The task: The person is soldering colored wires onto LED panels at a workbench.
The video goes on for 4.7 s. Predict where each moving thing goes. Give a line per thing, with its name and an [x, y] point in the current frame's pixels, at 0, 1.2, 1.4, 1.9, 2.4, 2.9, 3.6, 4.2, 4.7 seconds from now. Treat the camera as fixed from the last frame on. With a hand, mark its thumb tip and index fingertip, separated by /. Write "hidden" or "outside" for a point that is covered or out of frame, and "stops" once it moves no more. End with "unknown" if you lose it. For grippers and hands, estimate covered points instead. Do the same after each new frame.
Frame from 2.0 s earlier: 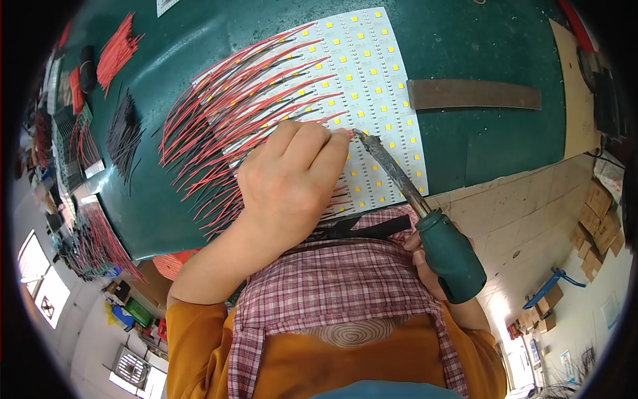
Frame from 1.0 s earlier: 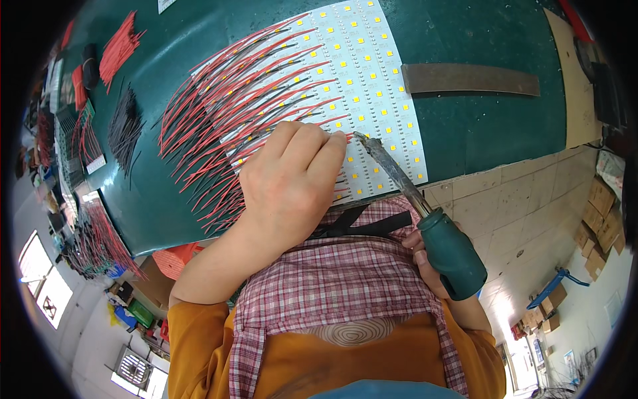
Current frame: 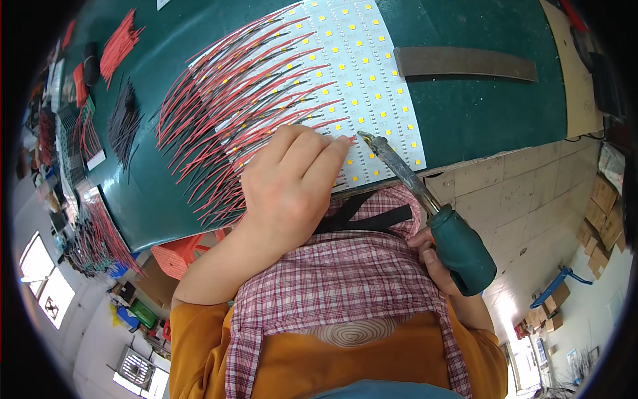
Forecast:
green-handled soldering gun: [441, 215] [444, 230] [439, 231] [438, 232] [443, 231] [448, 239] [437, 239] [444, 237] [437, 234]
small bunch of red wires: [352, 140] [359, 160] [358, 155] [357, 155] [355, 154] [361, 176] [363, 167] stops
left hand: [328, 161]/[340, 141] [332, 169]/[349, 158] [334, 170]/[350, 160] [334, 172]/[350, 159] [331, 172]/[347, 160] [337, 185]/[350, 168] [340, 181]/[355, 171] [346, 186]/[356, 170] [349, 187]/[356, 169]
right hand: [414, 250]/[415, 241] [421, 256]/[423, 243] [420, 255]/[422, 246] [420, 253]/[423, 245] [422, 256]/[420, 245] [425, 261]/[425, 248] [424, 260]/[428, 250] [419, 265]/[417, 257] [425, 259]/[423, 254]

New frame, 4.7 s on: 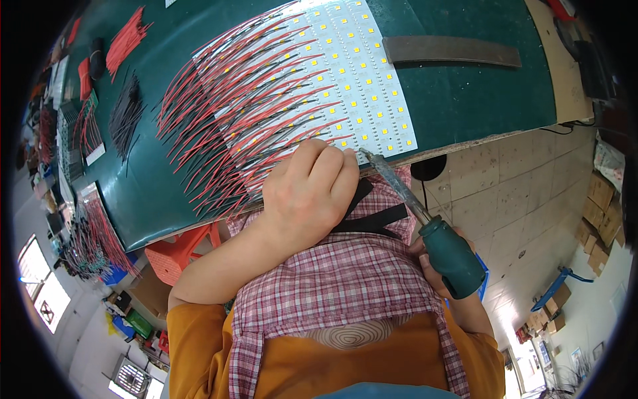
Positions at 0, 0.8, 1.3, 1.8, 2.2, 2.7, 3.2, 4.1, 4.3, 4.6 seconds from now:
green-handled soldering gun: [433, 226] [445, 201] [442, 172] [449, 162] [453, 176] [446, 185] [446, 181] [458, 178] [457, 170] [470, 169]
small bunch of black wires: hidden hidden hidden hidden hidden hidden hidden [109, 137] [107, 174] [60, 217]
left hand: [342, 175]/[348, 155] [333, 180]/[340, 157] [123, 53]/[125, 50] [117, 95]/[121, 88] [130, 100]/[128, 95] [113, 100]/[114, 92] [100, 103]/[99, 101] [100, 145]/[101, 136] [93, 174]/[96, 163] [49, 218]/[51, 201]
right hand: [421, 252]/[419, 247] [423, 240]/[420, 227] [421, 217]/[421, 198] [423, 208]/[428, 184] [426, 216]/[431, 191] [415, 227]/[415, 206] [417, 224]/[419, 200] [424, 222]/[423, 206] [424, 217]/[428, 187] [436, 216]/[447, 184]

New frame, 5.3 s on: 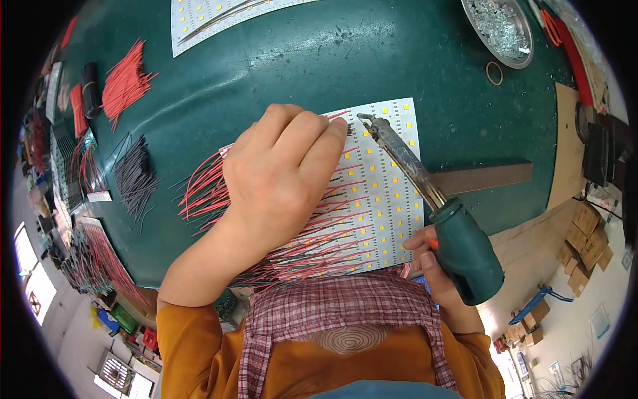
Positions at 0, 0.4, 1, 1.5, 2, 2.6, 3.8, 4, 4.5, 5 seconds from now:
green-handled soldering gun: [447, 210] [442, 218] [435, 218] [448, 213] [434, 223] [443, 223] [438, 232] [430, 226] [453, 226] [561, 136]
small bunch of black wires: [349, 130] [350, 133] [353, 130] [343, 134] [351, 144] [352, 142] [358, 154] [352, 155] [356, 154] [352, 158]
left hand: [326, 147]/[334, 125] [327, 151]/[340, 130] [329, 150]/[341, 127] [321, 153]/[333, 126] [321, 160]/[338, 142] [323, 160]/[341, 140] [334, 175]/[347, 154] [332, 175]/[345, 155] [335, 173]/[345, 155] [322, 159]/[332, 145]
right hand: [414, 257]/[411, 236] [411, 264]/[407, 247] [406, 265]/[409, 241] [415, 264]/[416, 239] [404, 272]/[404, 250] [414, 264]/[416, 249] [408, 267]/[413, 251] [407, 263]/[408, 251] [417, 268]/[417, 254] [531, 133]/[535, 114]

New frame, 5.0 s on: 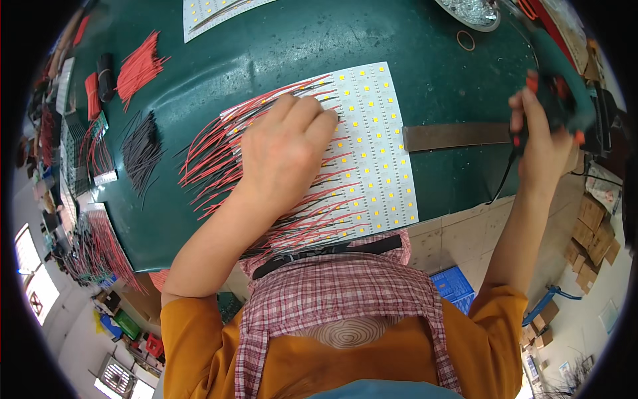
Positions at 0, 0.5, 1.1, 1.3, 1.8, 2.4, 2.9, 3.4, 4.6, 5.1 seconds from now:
green-handled soldering gun: [550, 95] [426, 218] [433, 218] [433, 217] [426, 229] [428, 224] [419, 227] [424, 224] [407, 235] [431, 216]
small bunch of black wires: [344, 131] [340, 135] [345, 136] [344, 136] [348, 148] [340, 143] [341, 151] [338, 150] [338, 161] hidden
left hand: [315, 134]/[324, 119] [317, 149]/[333, 137] [325, 158]/[339, 139] [320, 153]/[339, 139] [326, 164]/[342, 151] [321, 166]/[334, 144] [318, 166]/[334, 153] [318, 165]/[332, 154] [317, 174]/[330, 162] [329, 182]/[334, 164]
right hand: [520, 95]/[522, 79] [394, 256]/[406, 229] [399, 256]/[400, 244] [402, 255]/[401, 245] [397, 265]/[398, 248] [399, 258]/[397, 241] [395, 256]/[395, 248] [396, 254]/[400, 243] [397, 252]/[398, 241] [401, 249]/[400, 242]

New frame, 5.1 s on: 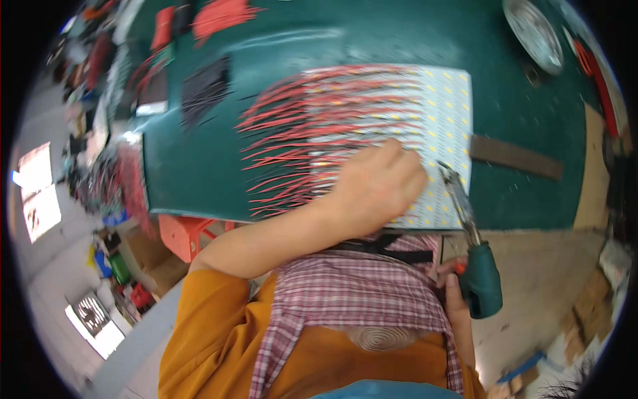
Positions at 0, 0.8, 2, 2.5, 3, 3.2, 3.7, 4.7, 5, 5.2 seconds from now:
green-handled soldering gun: [478, 249] [485, 235] [472, 243] [487, 215] [487, 203] [450, 207] [490, 219] [478, 221] [472, 238] [472, 247]
small bunch of black wires: hidden hidden hidden [398, 215] [422, 243] [413, 250] [215, 65] [209, 79] [321, 122] [421, 177]
left hand: [403, 189]/[413, 173] [218, 68]/[217, 60] [184, 58]/[186, 56] [394, 223]/[387, 229] [408, 249]/[403, 254] [402, 255]/[398, 260] [217, 79]/[221, 71] [204, 80]/[207, 75] [271, 111]/[282, 95] [405, 175]/[405, 170]
right hand: [442, 274]/[443, 267] [453, 263]/[462, 245] [439, 268]/[444, 251] [438, 250]/[443, 229] [437, 248]/[446, 232] [420, 254]/[436, 228] [450, 250]/[455, 238] [441, 251]/[445, 240] [445, 264]/[449, 246] [439, 274]/[443, 258]

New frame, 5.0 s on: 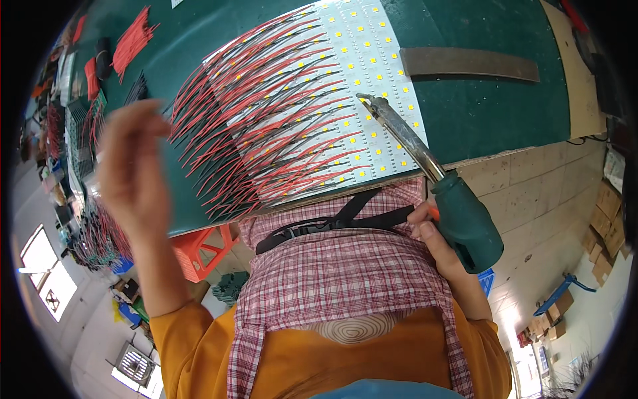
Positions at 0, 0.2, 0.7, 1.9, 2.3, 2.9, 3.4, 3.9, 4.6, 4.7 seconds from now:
green-handled soldering gun: [446, 183] [450, 194] [446, 214] [449, 214] [443, 220] [446, 224] [444, 223] [441, 233] [445, 237] [445, 239]
small bunch of black wires: [214, 114] [344, 130] [333, 126] hidden [351, 141] [354, 144] [354, 145] [359, 155] [358, 162] [361, 172]
left hand: [153, 130]/[156, 110] [323, 134]/[320, 128] [332, 137]/[321, 134] [318, 163]/[321, 134] [329, 163]/[340, 141] [331, 159]/[347, 141] [332, 163]/[341, 141] [334, 173]/[351, 158] [336, 176]/[351, 160] [340, 184]/[352, 167]
right hand: [419, 224]/[420, 200] [418, 235]/[417, 215] [417, 242]/[417, 235] [415, 248]/[415, 235] [416, 251]/[422, 232] [421, 246]/[424, 240] [422, 249]/[425, 237] [426, 252]/[426, 248] stops

